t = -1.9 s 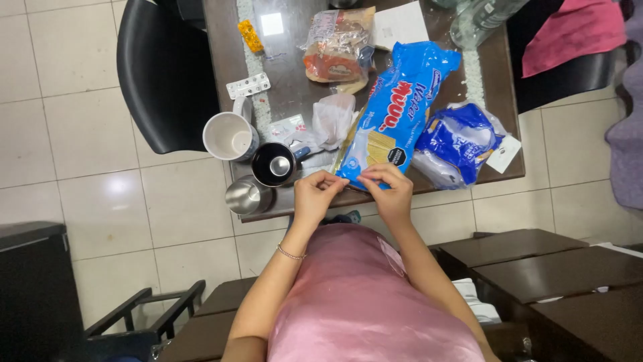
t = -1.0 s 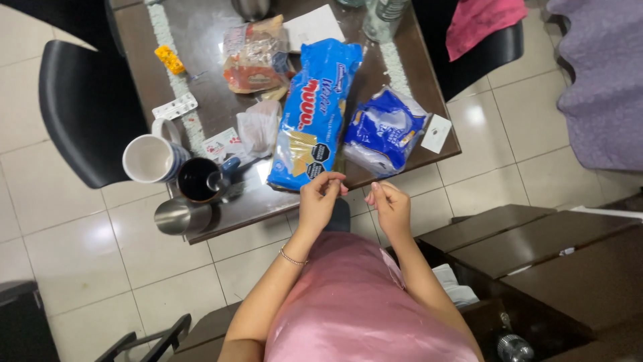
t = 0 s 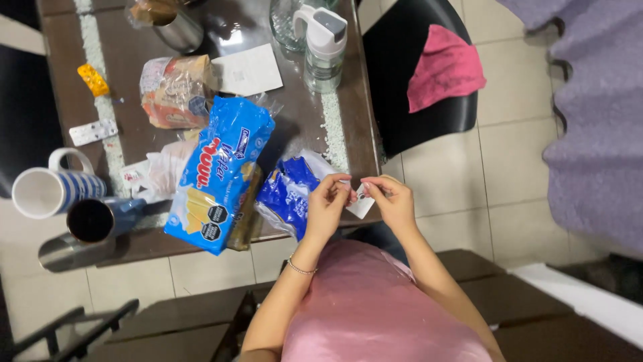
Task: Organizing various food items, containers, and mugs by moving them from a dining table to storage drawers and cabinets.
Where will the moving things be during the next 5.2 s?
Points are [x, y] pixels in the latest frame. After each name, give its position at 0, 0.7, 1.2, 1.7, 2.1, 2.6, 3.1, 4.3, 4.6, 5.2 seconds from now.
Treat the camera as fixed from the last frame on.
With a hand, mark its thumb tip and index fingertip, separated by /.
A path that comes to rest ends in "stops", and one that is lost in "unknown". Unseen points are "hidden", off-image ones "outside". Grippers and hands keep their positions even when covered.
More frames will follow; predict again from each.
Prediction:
clear dispenser bottle with white and grey lid: [325, 52] [325, 52] [325, 52] [325, 52] [324, 56] [326, 93] [379, 150] outside outside outside
ribbed glass pitcher: [293, 22] [293, 22] [293, 22] [293, 22] [293, 22] [304, 22] [357, 53] [427, 315] outside outside
left hand: [348, 186]/[351, 179] [442, 168]/[435, 161] [415, 132]/[382, 130] [364, 63]/[303, 66] [346, 49]/[302, 51] [351, 77]/[309, 87] [404, 131]/[366, 154] outside outside outside
right hand: [369, 185]/[364, 180] [463, 145]/[458, 150] [444, 120]/[439, 118] [363, 48]/[347, 24] outside outside/[344, 16] outside/[411, 7] [439, 307]/[449, 293] outside/[443, 352] outside

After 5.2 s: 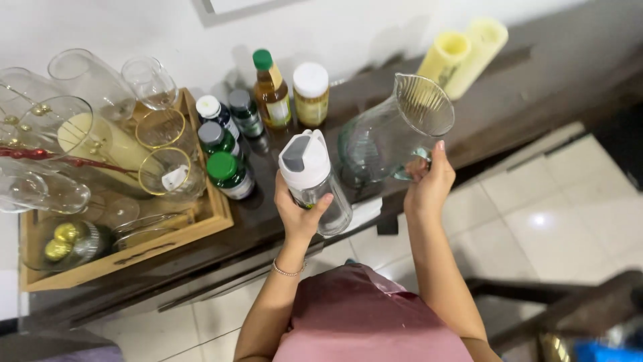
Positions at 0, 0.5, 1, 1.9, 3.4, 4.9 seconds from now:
clear dispenser bottle with white and grey lid: [313, 183] [325, 155] [323, 145] [351, 128] [386, 112] [313, 93]
ribbed glass pitcher: [392, 133] [374, 73] [359, 72] stops
yellow jar with white lid: [311, 96] [311, 96] [311, 96] [311, 96] [311, 96] [274, 147]
left hand: [331, 193]/[301, 161] [347, 157]/[311, 137] [345, 143]/[305, 125] [383, 133]/[339, 112] [355, 147]/[337, 116] [293, 147]/[252, 133]
right hand: [443, 144]/[425, 168] [411, 81]/[397, 96] [394, 54]/[388, 65] [402, 51]/[400, 44] [385, 126]/[403, 71] [307, 107]/[335, 59]

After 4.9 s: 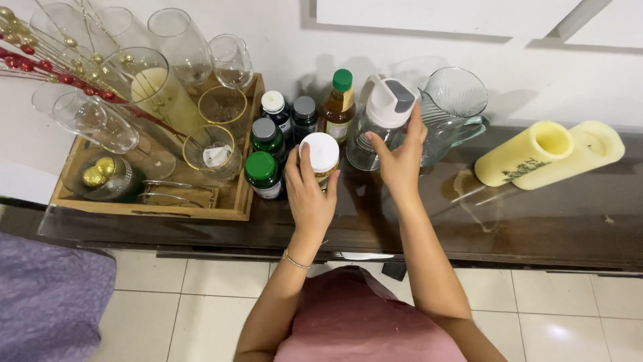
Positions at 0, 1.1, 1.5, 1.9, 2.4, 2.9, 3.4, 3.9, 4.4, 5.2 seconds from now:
yellow jar with white lid: [320, 160] [304, 137] [305, 135] [307, 137] [307, 137] [307, 137] hidden hidden hidden hidden
left hand: [337, 171]/[303, 144] [288, 204]/[267, 187] [290, 199]/[275, 183] [280, 205]/[275, 197] [320, 224]/[327, 220] [316, 343]/[322, 344] outside outside outside outside
right hand: [367, 137]/[417, 102] [300, 161]/[327, 128] [298, 160]/[326, 129] [318, 170]/[343, 139] [380, 238]/[382, 233] outside outside outside outside outside

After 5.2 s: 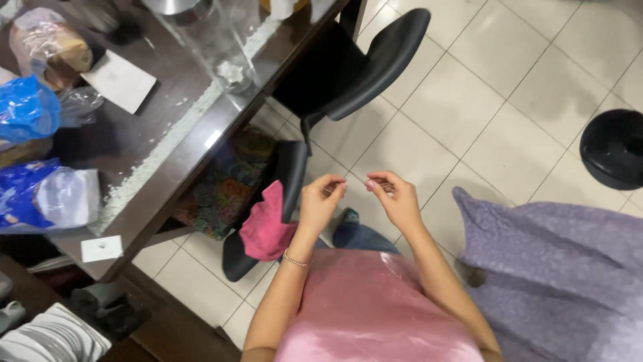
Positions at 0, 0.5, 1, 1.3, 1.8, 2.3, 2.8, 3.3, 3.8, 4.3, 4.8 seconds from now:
left hand: [343, 184]/[344, 181] [374, 132]/[374, 132] [393, 20]/[392, 19] outside outside outside outside outside outside outside outside
right hand: [369, 181]/[367, 179] [429, 150]/[427, 156] [436, 17]/[443, 22] outside outside outside outside outside outside outside outside

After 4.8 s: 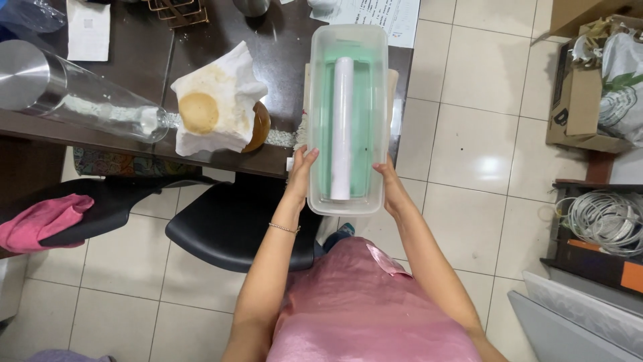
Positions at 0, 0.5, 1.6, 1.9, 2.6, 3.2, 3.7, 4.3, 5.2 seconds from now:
clear plastic tub with green lid and wrap roll: [348, 121] [361, 142] [224, 304] [171, 335] [21, 311] outside outside outside outside
left hand: [315, 150]/[308, 145] [326, 180]/[316, 162] outside outside outside outside outside outside outside
right hand: [374, 166]/[377, 147] [388, 200]/[382, 177] outside/[249, 331] outside/[191, 347] outside/[2, 315] outside outside outside outside

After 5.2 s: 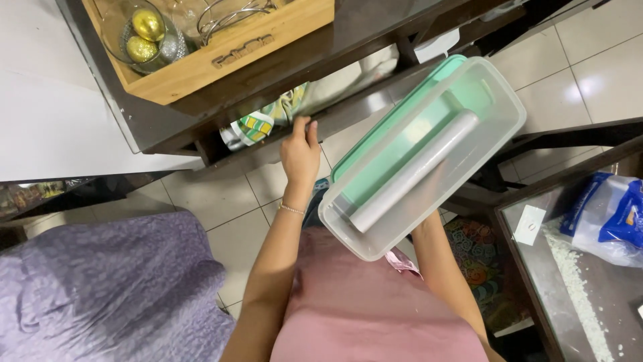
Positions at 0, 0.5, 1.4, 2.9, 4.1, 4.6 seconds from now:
clear plastic tub with green lid and wrap roll: [422, 158] [448, 180] [455, 189] [472, 136] outside outside
dark wooden drawer with towels: [311, 109] [321, 124] [321, 131] [306, 91] hidden hidden
left hand: [315, 122]/[310, 121] [335, 163]/[330, 158] [341, 171]/[333, 181] [410, 102]/[421, 94] outside outside
right hand: [435, 149]/[406, 139] [466, 178]/[443, 155] [471, 187]/[447, 161] [489, 147]/[467, 129] outside outside

